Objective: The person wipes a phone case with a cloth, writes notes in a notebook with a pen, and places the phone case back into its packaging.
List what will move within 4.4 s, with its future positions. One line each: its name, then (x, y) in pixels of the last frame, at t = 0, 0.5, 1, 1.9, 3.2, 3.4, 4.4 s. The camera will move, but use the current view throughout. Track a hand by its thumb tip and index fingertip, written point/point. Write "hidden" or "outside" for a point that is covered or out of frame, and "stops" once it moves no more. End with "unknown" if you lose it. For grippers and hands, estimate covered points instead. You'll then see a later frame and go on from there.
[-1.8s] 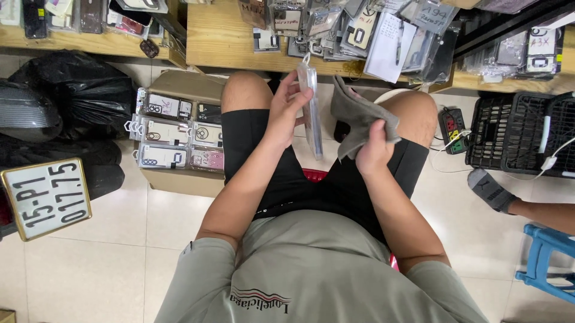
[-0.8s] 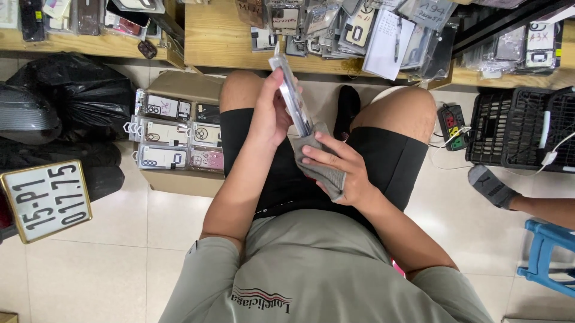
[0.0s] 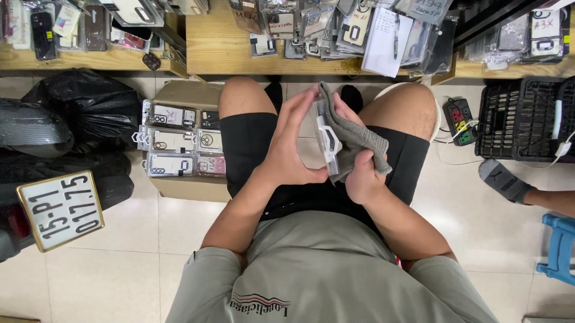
phone case in IRIS plastic packaging: (325, 135) (318, 132) (309, 125) (306, 125) (323, 145) (320, 152) (306, 140)
gray cloth: (354, 136) (350, 145) (346, 155) (344, 163) (357, 116) (354, 124) (346, 132)
left hand: (338, 166)/(312, 92) (332, 152)/(322, 100) (321, 146)/(307, 92) (320, 144)/(293, 86) (333, 171)/(310, 105) (325, 176)/(335, 129) (329, 178)/(302, 92)
right hand: (371, 154)/(337, 110) (357, 169)/(335, 119) (345, 178)/(333, 126) (344, 176)/(326, 139) (339, 113)/(360, 86) (330, 125)/(342, 96) (360, 138)/(356, 125)

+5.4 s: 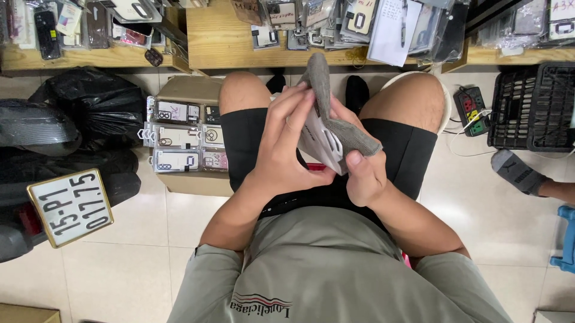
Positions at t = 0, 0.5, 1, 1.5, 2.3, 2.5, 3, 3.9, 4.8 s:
phone case in IRIS plastic packaging: (320, 139) (302, 113) (299, 114) (307, 112) (324, 128) (314, 120) (315, 119) (308, 144) (302, 164)
gray cloth: (340, 124) (339, 136) (335, 125) (344, 126) (365, 126) (360, 136) (361, 140) (373, 120) (347, 123)
left hand: (337, 149)/(312, 93) (326, 142)/(283, 67) (321, 128)/(280, 76) (323, 124)/(291, 78) (340, 145)/(327, 89) (329, 135)/(305, 77) (330, 135)/(303, 76) (294, 166)/(316, 87) (291, 144)/(316, 125)
right hand: (352, 152)/(331, 105) (354, 174)/(334, 149) (338, 167)/(332, 131) (348, 160)/(339, 130) (380, 131)/(355, 102) (368, 142)/(345, 114) (371, 141)/(346, 119) (409, 112)/(389, 96) (356, 131)/(325, 125)

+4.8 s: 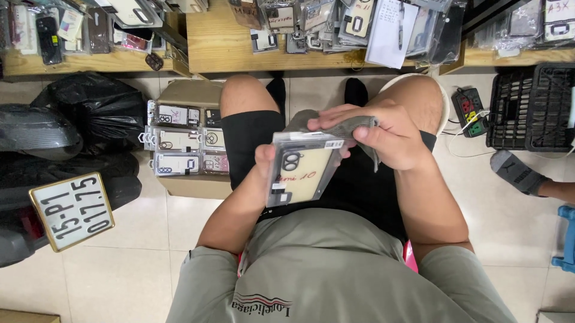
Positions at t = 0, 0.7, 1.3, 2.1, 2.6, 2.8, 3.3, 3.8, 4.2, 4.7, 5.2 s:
phone case in IRIS plastic packaging: (303, 169) (308, 165) (305, 143) (323, 142) (318, 160) (319, 163) (314, 151) (300, 166) (276, 116) (272, 119) (294, 109)
gray cloth: (346, 128) (360, 133) (347, 124) (375, 134) (365, 139) (344, 135) (355, 118) (316, 113) (300, 152) (347, 119) (296, 131)
left hand: (292, 149)/(316, 130) (291, 132)/(317, 127) (283, 152)/(296, 134) (312, 185)/(309, 150) (345, 201)/(316, 154) (343, 197)/(317, 152) (313, 203)/(305, 122) (271, 139)/(298, 96) (225, 102)/(265, 64) (226, 104)/(266, 64) (254, 80)/(290, 63)
right hand: (355, 135)/(325, 131) (357, 125)/(346, 112) (349, 156)/(338, 136) (401, 124)/(385, 104) (406, 132)/(390, 110) (357, 170)/(337, 140) (386, 109)/(366, 102) (299, 164)/(306, 108) (302, 193)/(282, 161) (372, 131)/(354, 105) (296, 180)/(266, 151)

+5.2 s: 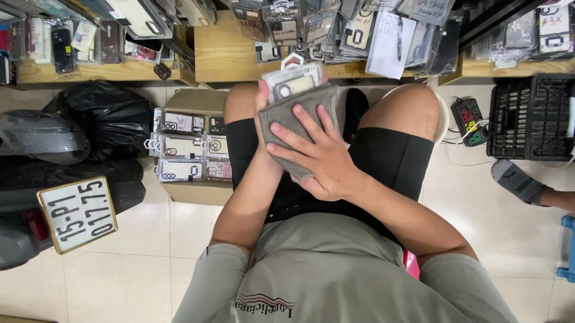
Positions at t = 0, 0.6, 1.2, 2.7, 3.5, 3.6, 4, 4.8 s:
phone case in IRIS plastic packaging: (296, 108) (277, 77) (288, 90) (324, 95) (296, 79) (293, 79) (294, 75) (304, 93)
gray cloth: (298, 128) (353, 101) (326, 100) (364, 50) (311, 120) (310, 120) (335, 109) (327, 82)
left hand: (259, 78)/(293, 63) (230, 68)/(261, 53) (254, 81)/(280, 73) (302, 68)/(335, 68) (265, 60)/(301, 46) (261, 60)/(292, 44) (273, 77)/(298, 49) (280, 97)/(295, 53)
right hand: (297, 176)/(269, 148) (378, 101)/(361, 89) (310, 136)/(307, 103) (346, 91)/(355, 48) (294, 151)/(282, 128) (295, 152)/(283, 130) (354, 113)/(338, 100) (318, 102)/(326, 70)

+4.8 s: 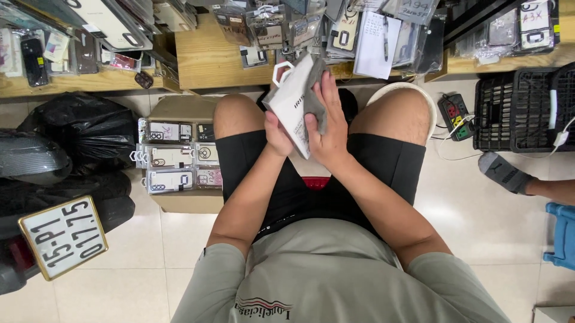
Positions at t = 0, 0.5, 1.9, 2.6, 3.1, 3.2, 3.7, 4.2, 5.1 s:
phone case in IRIS plastic packaging: (295, 106) (286, 94) (283, 97) (291, 97) (281, 98) (278, 100) (284, 98) (274, 105) (270, 124)
gray cloth: (317, 94) (324, 113) (338, 98) (300, 130) (325, 143) (325, 139) (342, 120) (318, 139) (336, 152)
left hand: (270, 112)/(284, 65) (259, 110)/(261, 57) (250, 89)/(270, 58) (265, 78)/(296, 66) (251, 68)/(276, 67) (250, 69)/(276, 68) (243, 80)/(279, 69) (242, 84)/(268, 71) (218, 108)/(252, 91)
right hand: (310, 114)/(316, 82) (337, 113)/(328, 108) (352, 94)/(350, 96) (281, 167)/(273, 132) (327, 150)/(315, 132) (333, 137)/(319, 121) (346, 134)/(340, 107) (321, 163)/(306, 135) (341, 169)/(337, 136)

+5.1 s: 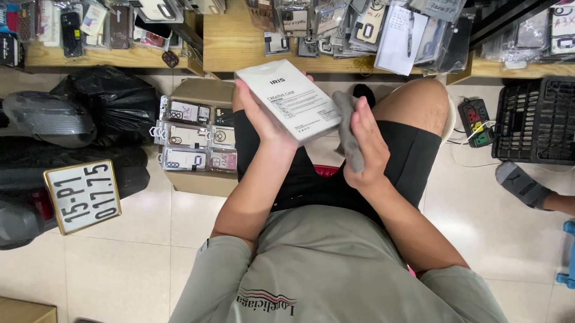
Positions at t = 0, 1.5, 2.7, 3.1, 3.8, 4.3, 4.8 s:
phone case in IRIS plastic packaging: (287, 100) (292, 107) (277, 105) (265, 100) (276, 105) (317, 141) (302, 128)
gray cloth: (349, 130) (336, 121) (315, 163) (350, 139) (341, 124) (355, 95) (347, 122)
left hand: (240, 76)/(273, 69) (259, 129)/(255, 61) (229, 73)/(279, 55) (210, 75)/(252, 54) (219, 84)/(262, 54) (266, 111)/(309, 70) (242, 107)/(284, 55)
right hand: (352, 146)/(351, 114) (348, 112)/(342, 106) (320, 194)/(289, 181) (367, 144)/(351, 125) (350, 130)/(349, 110) (357, 124)/(362, 92) (344, 145)/(345, 118)

